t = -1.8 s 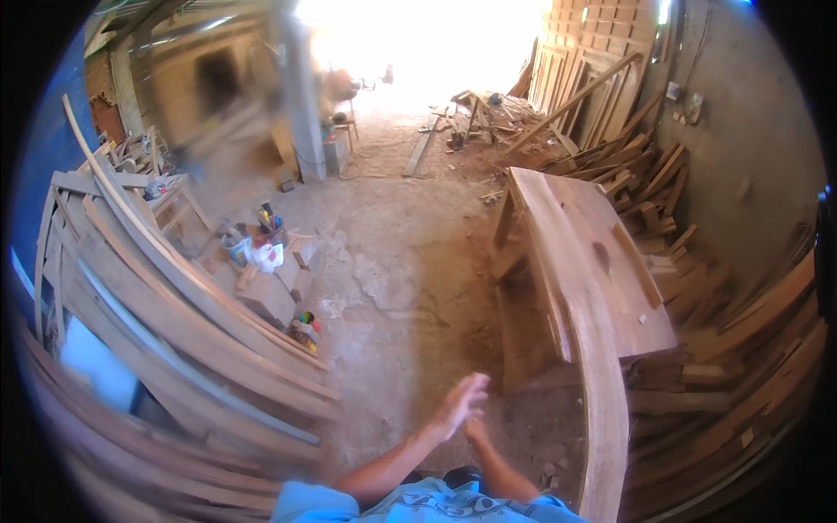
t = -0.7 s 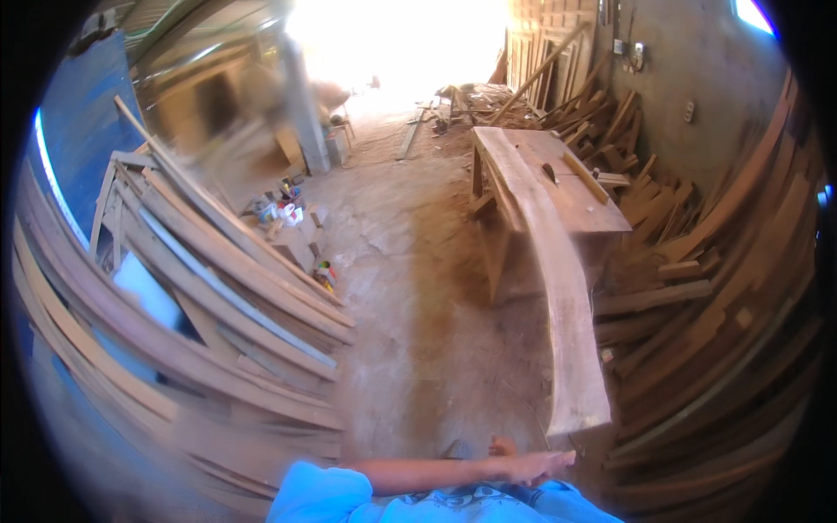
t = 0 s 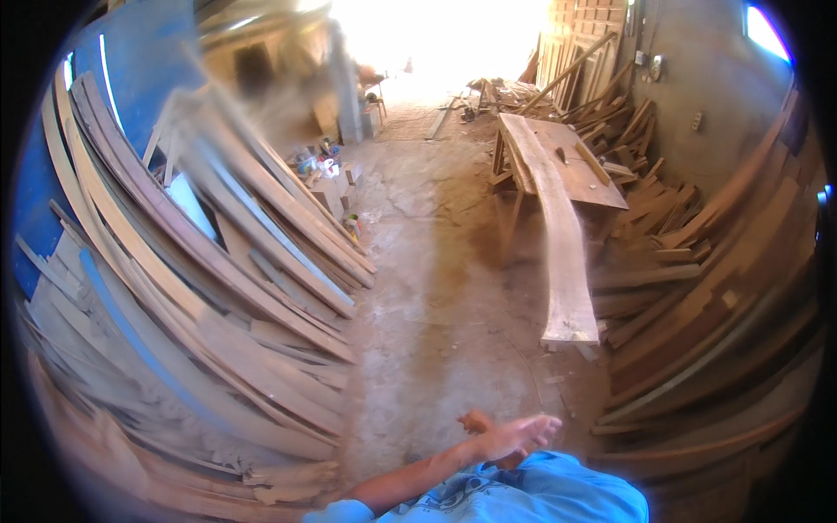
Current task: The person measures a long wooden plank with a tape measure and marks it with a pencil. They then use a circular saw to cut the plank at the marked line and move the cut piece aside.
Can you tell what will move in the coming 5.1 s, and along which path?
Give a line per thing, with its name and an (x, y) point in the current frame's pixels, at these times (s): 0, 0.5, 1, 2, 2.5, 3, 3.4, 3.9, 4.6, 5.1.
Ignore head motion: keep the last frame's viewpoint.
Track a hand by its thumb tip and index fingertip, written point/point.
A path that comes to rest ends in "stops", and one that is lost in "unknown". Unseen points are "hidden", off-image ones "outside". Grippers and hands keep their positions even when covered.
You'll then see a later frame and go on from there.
long live-edge wooden plank: (560, 209) (560, 209) (560, 209) (560, 209) (579, 216) stops
left hand: (545, 422)/(557, 425) (583, 464)/(573, 474) (646, 412)/(656, 426) (528, 328)/(508, 324) (557, 326)/(541, 323) (566, 335)/(543, 328) (571, 317)/(538, 304) stops
right hand: (463, 418)/(463, 431) (585, 463)/(579, 471) (649, 442)/(651, 427) (627, 436)/(623, 440) (622, 414)/(619, 414) (637, 382)/(634, 384) (639, 391)/(637, 393) (644, 395)/(642, 392) (637, 387)/(633, 386) (639, 380)/(635, 382)

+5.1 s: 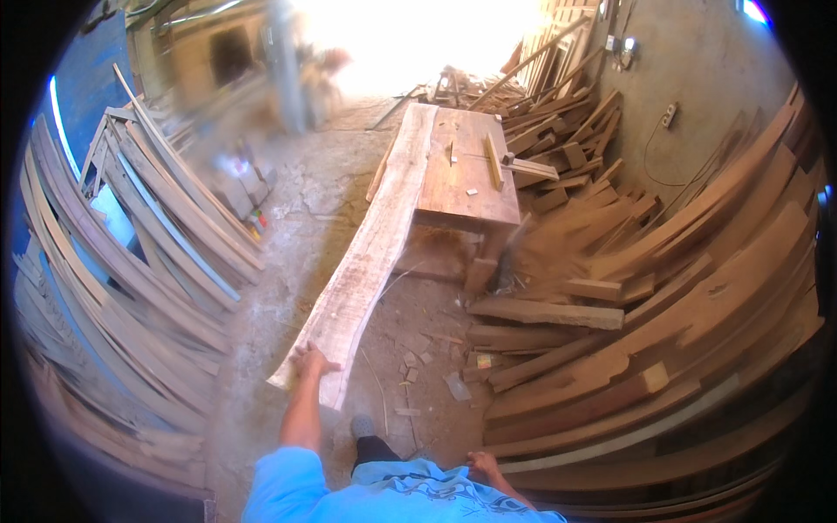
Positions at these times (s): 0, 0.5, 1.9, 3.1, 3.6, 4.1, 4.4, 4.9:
long live-edge wooden plank: (383, 237) (383, 237) (383, 236) (388, 222) (397, 199) (414, 172) (417, 160) (418, 160)
right hand: (465, 456)/(466, 455) (466, 454)/(466, 456) (465, 459)/(465, 456) (458, 434)/(456, 431) (488, 324)/(491, 331) (520, 209)/(518, 214) (460, 173)/(463, 169) (455, 175)/(458, 172)

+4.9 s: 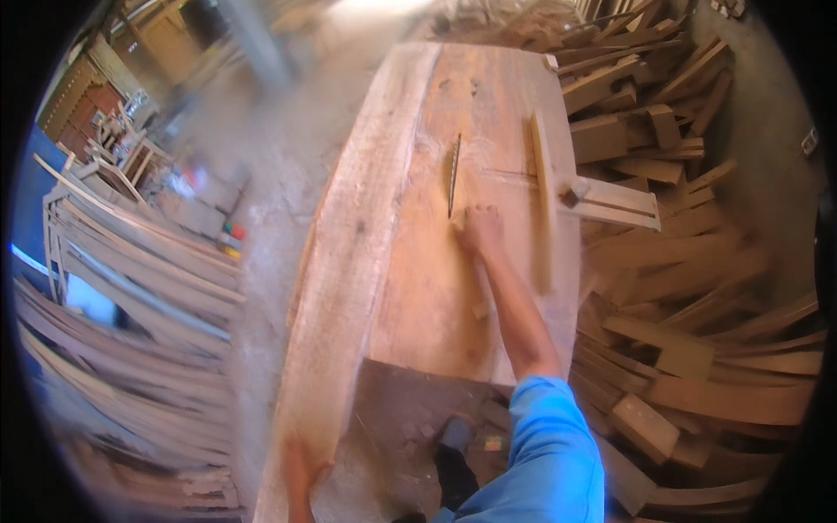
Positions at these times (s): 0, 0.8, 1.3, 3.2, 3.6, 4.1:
long live-edge wooden plank: (343, 281) (340, 253) (341, 268) outside outside outside
left hand: (335, 469)/(290, 433) (320, 459)/(290, 427) (332, 463)/(288, 427) outside outside outside
right hand: (460, 228)/(468, 217) (568, 308)/(574, 317) (580, 309)/(577, 318) outside outside outside

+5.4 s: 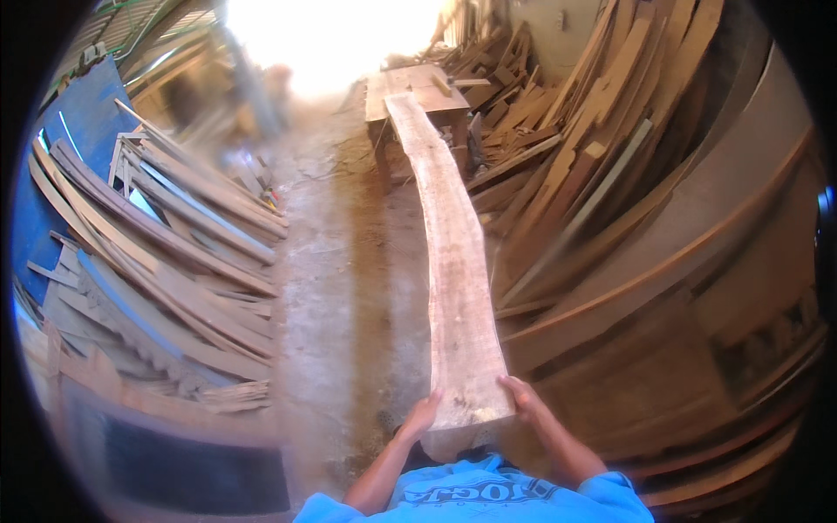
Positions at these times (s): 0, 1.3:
left hand: (439, 392)/(439, 400) (426, 396)/(421, 409)
right hand: (502, 379)/(493, 383) (484, 388)/(479, 394)

